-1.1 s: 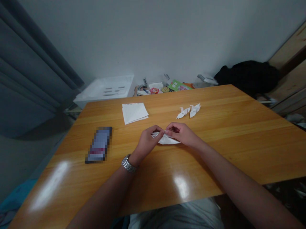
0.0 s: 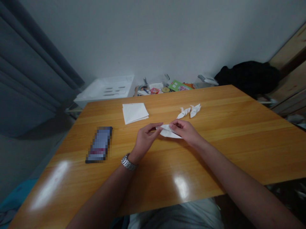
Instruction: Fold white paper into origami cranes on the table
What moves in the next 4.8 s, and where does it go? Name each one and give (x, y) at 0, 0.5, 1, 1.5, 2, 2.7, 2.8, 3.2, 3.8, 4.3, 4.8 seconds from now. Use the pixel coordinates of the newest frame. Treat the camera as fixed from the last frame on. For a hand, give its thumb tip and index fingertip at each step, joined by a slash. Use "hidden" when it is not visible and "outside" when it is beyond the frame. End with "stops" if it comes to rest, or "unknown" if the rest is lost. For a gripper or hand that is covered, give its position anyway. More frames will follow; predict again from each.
partly folded white origami paper: (167, 132) (167, 135) (166, 135) (166, 135) (166, 135) (167, 137) (167, 137) (167, 138) (167, 136) (168, 135) (169, 139)
left hand: (162, 129)/(162, 125) (160, 127)/(161, 125) (157, 127)/(159, 126) (159, 126)/(159, 126) (159, 126)/(159, 125) (164, 131)/(164, 132) (164, 131)/(164, 133) (163, 131)/(163, 132) (161, 127)/(162, 128) (161, 128)/(162, 129) (163, 130)/(164, 132)
right hand: (168, 126)/(169, 128) (167, 130)/(166, 131) (166, 131)/(166, 132) (166, 131)/(166, 132) (167, 132)/(167, 132) (168, 133)/(166, 133) (168, 133)/(166, 134) (167, 133)/(166, 134) (168, 131)/(167, 133) (168, 131)/(168, 132) (167, 132)/(167, 135)

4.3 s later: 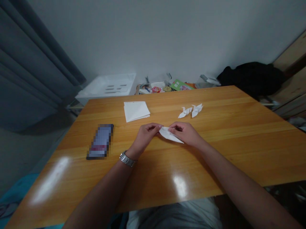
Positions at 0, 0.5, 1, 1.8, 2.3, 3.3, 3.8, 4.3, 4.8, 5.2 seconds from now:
partly folded white origami paper: (168, 134) (169, 138) (170, 140) (167, 139) (166, 137) (164, 139) (164, 140) (163, 143) stops
left hand: (162, 126)/(163, 128) (164, 129)/(165, 131) (165, 131)/(165, 132) (163, 132)/(164, 132) (161, 132)/(161, 133) (164, 132)/(163, 133) (164, 132)/(164, 133) (162, 135)/(162, 136) stops
right hand: (169, 130)/(168, 131) (168, 131)/(168, 133) (167, 133)/(168, 135) (168, 132)/(167, 135) (168, 131)/(167, 133) (168, 132)/(166, 133) (166, 132)/(165, 134) (164, 136)/(163, 137) (166, 137)/(164, 139) (168, 138)/(164, 137)

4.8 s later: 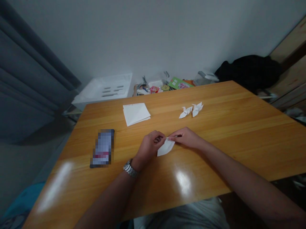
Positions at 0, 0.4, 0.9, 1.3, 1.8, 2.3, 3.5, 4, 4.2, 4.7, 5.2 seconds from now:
partly folded white origami paper: (167, 146) (167, 146) (167, 145) (167, 145) (167, 144) (168, 141) (166, 133) (165, 133) (166, 134) (167, 139) (168, 139)
left hand: (165, 139)/(165, 140) (166, 139)/(165, 141) (165, 139)/(165, 139) (165, 138)/(164, 139) (165, 138)/(164, 139) (165, 138)/(164, 139) (164, 135)/(159, 138) (167, 138)/(163, 139) (165, 135)/(162, 134) (161, 136)/(162, 136) (163, 138)/(164, 136)
right hand: (169, 139)/(167, 141) (171, 140)/(167, 139) (172, 138)/(170, 141) (172, 138)/(169, 138) (174, 135)/(171, 137) (175, 132)/(173, 135) (169, 136)/(168, 130) (169, 136)/(167, 129) (170, 136)/(167, 129) (171, 136)/(167, 133) (171, 134)/(168, 135)

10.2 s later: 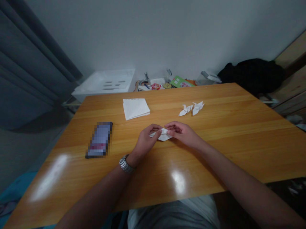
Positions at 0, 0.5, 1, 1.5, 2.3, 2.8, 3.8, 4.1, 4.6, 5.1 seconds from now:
right hand: (167, 132)/(166, 128) (168, 132)/(166, 129) (168, 133)/(167, 126) (172, 127)/(168, 124) (171, 128)/(170, 124) (170, 128)/(169, 125) (169, 128)/(169, 129) (168, 130)/(168, 129) (168, 129)/(169, 133) (171, 126)/(168, 130)

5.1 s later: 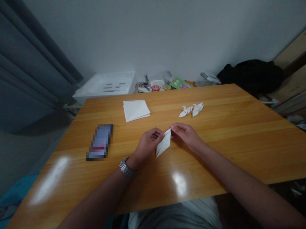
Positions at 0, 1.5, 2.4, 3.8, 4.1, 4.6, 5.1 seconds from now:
partly folded white origami paper: (165, 142) (165, 134) (167, 132) (169, 131) (169, 132) (168, 132) (171, 131)
left hand: (165, 135)/(163, 138) (163, 132)/(161, 134) (163, 132)/(161, 135) (169, 146)/(170, 135) (169, 147)/(171, 136) stops
right hand: (171, 127)/(169, 132) (172, 126)/(173, 128) (171, 127)/(171, 128) (171, 127)/(171, 126) (168, 135)/(164, 125) (169, 143)/(165, 128) (177, 138)/(174, 122)

